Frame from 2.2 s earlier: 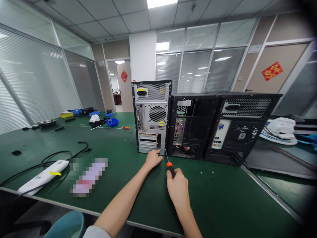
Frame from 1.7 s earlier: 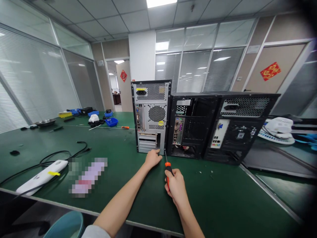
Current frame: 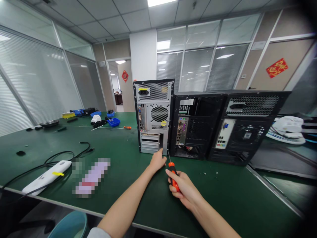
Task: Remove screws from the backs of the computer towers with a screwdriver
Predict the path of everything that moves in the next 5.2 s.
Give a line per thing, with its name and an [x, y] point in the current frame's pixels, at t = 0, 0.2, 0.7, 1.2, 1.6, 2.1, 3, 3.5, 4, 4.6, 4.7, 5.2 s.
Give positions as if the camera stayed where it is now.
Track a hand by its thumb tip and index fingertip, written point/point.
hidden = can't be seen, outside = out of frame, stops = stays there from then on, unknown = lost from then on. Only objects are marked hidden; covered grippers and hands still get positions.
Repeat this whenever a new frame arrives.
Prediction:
right hand: [165, 168]/[172, 174] [166, 169]/[174, 173] [169, 169]/[174, 174] [172, 168]/[173, 170] [172, 169]/[170, 168] [173, 170]/[169, 166] [165, 173]/[174, 171] [178, 181]/[175, 168] [176, 168]/[172, 174] [174, 169]/[171, 175] [175, 170]/[170, 174] [180, 174]/[175, 169]

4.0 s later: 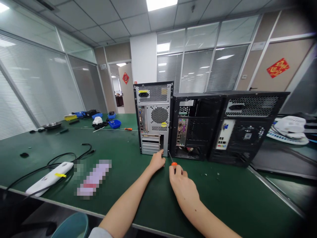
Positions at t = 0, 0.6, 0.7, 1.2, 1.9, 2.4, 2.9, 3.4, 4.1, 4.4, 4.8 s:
right hand: [176, 169]/[172, 174] [174, 170]/[170, 175] [175, 171]/[170, 174] [180, 174]/[175, 169] [176, 175]/[176, 172] [176, 176]/[177, 174] [170, 171]/[175, 174] [172, 169]/[176, 174] [174, 168]/[174, 175] stops

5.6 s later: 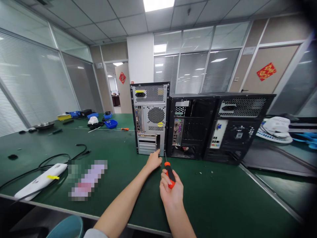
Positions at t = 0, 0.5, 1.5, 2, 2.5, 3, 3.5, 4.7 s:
right hand: [171, 170]/[169, 171] [170, 172]/[171, 170] [160, 171]/[162, 171] [165, 179]/[168, 168] [173, 176]/[163, 169] [172, 169]/[165, 171] [168, 168]/[165, 172] [170, 171]/[170, 168]

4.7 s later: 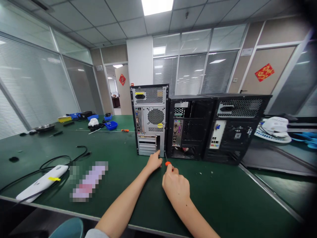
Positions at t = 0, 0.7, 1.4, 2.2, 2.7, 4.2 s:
right hand: [170, 171]/[170, 168] [168, 173]/[170, 170] [168, 174]/[169, 172] [169, 173]/[169, 172] [171, 169]/[173, 173] [171, 173]/[169, 175]

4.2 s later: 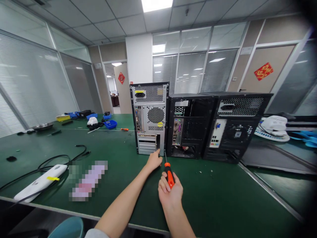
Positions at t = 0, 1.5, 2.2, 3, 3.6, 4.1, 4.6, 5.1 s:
right hand: [172, 173]/[169, 175] [162, 176]/[165, 174] [170, 175]/[168, 173] [174, 172]/[170, 167] [171, 172]/[171, 168] [170, 172]/[171, 168] [169, 172]/[170, 167] [170, 170]/[171, 170]

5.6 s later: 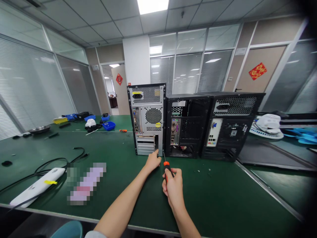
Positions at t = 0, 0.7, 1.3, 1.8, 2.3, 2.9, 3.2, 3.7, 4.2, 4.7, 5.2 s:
right hand: [167, 167]/[170, 170] [172, 167]/[171, 171] [172, 172]/[170, 171] [173, 171]/[174, 169] [171, 171]/[169, 171] [161, 178]/[168, 162] [165, 183]/[166, 171] [176, 180]/[166, 166] [173, 174]/[170, 165] [167, 170]/[168, 165] [167, 171]/[169, 167]

